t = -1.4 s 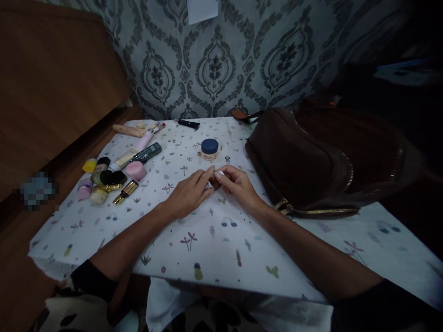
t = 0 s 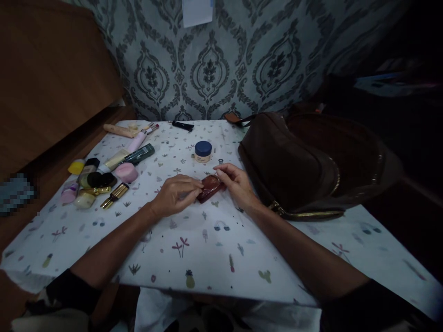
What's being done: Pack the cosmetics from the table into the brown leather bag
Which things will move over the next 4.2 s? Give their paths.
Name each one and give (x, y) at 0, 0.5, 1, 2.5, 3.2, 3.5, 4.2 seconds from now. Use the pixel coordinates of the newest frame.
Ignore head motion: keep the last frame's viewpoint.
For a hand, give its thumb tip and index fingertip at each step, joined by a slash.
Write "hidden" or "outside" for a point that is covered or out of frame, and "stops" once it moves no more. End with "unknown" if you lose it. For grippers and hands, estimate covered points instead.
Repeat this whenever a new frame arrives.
amber bottle with white cap: (210, 186) (205, 190) (206, 189) (202, 189) (207, 186) (232, 171) outside
left hand: (199, 190)/(204, 195) (210, 210)/(209, 174) (209, 204)/(207, 173) (208, 201)/(205, 175) (213, 194)/(207, 172) (230, 163)/(221, 161) (351, 180)/(358, 161)
right hand: (215, 170)/(213, 170) (215, 173)/(209, 172) (215, 172)/(210, 170) (209, 177)/(208, 177) (214, 177)/(213, 173) (251, 154)/(242, 156) unknown

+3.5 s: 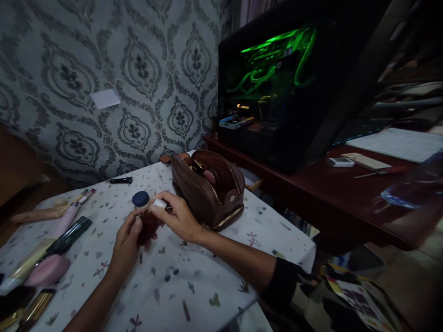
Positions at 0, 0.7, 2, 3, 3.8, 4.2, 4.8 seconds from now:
amber bottle with white cap: (149, 221) (211, 165) (224, 184) (222, 186) (222, 183) hidden hidden
left hand: (144, 217)/(147, 211) (211, 199)/(212, 184) (209, 207)/(232, 198) (212, 209)/(229, 200) (211, 211)/(226, 201) stops
right hand: (150, 207)/(151, 207) (221, 147)/(220, 148) (217, 170)/(219, 166) (211, 175)/(213, 174) (221, 175)/(219, 174) (218, 175)/(218, 175) (218, 183)/(215, 178)

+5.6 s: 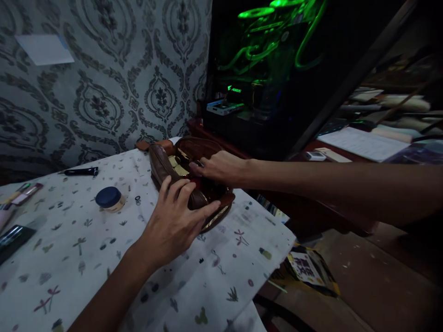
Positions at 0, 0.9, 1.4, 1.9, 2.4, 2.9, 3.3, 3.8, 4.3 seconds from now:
right hand: (210, 171)/(195, 166) (212, 190)/(203, 186) (212, 193)/(219, 196) (209, 171)/(204, 171) (217, 170)/(206, 172) (209, 171)/(198, 170) (218, 171)/(221, 174) (225, 181)/(224, 184) (228, 180)/(228, 184)

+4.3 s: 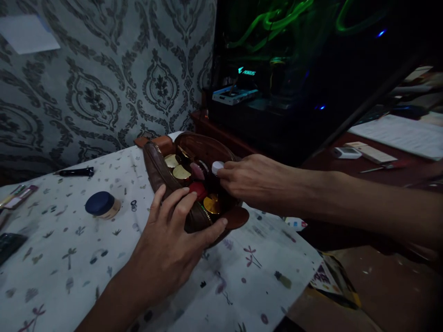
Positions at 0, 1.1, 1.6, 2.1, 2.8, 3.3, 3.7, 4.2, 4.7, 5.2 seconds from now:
slim black cosmetic tube: (75, 172) (75, 172) (75, 172) (75, 172) (75, 172) (75, 172) (75, 172) (75, 172) (75, 174) (62, 187)
left hand: (196, 233)/(224, 220) (200, 235)/(224, 220) (200, 236)/(223, 219) (198, 236)/(219, 219) (157, 264)/(178, 244) (96, 258)/(105, 240) (78, 228)/(82, 216) (82, 196)/(80, 187) (88, 174)/(83, 169) (84, 182)/(76, 180)

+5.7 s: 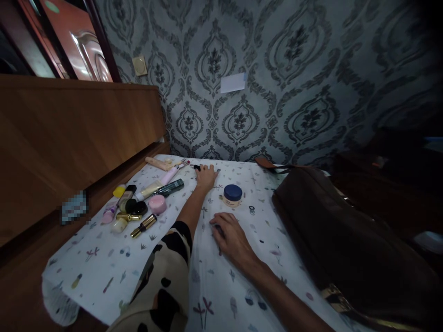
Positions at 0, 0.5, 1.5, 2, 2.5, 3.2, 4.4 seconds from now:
foundation bottle with black cap: (127, 196) (127, 196) (127, 196) (127, 196) (128, 192) hidden (213, 220)
left hand: (217, 171)/(212, 167) (208, 183)/(204, 174) (197, 184)/(195, 180) (188, 214)/(190, 206) (136, 194)/(133, 186) unknown
right hand: (215, 227)/(209, 224) (215, 227)/(208, 224) (213, 228)/(208, 224) (212, 231)/(208, 225) (214, 240)/(209, 233) (217, 239)/(207, 235) (212, 236)/(212, 223)

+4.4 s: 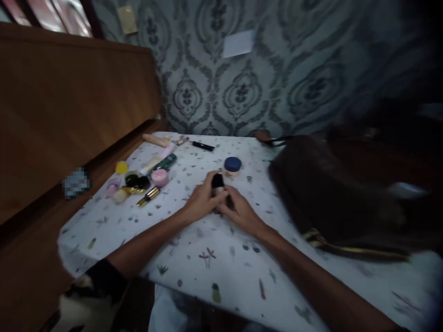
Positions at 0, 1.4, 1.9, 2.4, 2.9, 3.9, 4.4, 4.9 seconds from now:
foundation bottle with black cap: (218, 189) (215, 199) (213, 201) (214, 203) (215, 203) (219, 200) stops
left hand: (228, 191)/(223, 174) (213, 178)/(215, 186) (209, 173)/(210, 187) (211, 177)/(214, 191) (214, 177)/(215, 190) (215, 178)/(213, 187) (207, 173)/(212, 190) (225, 190)/(218, 169)
right hand: (219, 201)/(217, 191) (214, 205)/(215, 199) (214, 208)/(213, 202) (213, 209)/(212, 202) (214, 207)/(212, 201) (223, 191)/(218, 201) (222, 191)/(217, 201) (220, 196)/(218, 196)

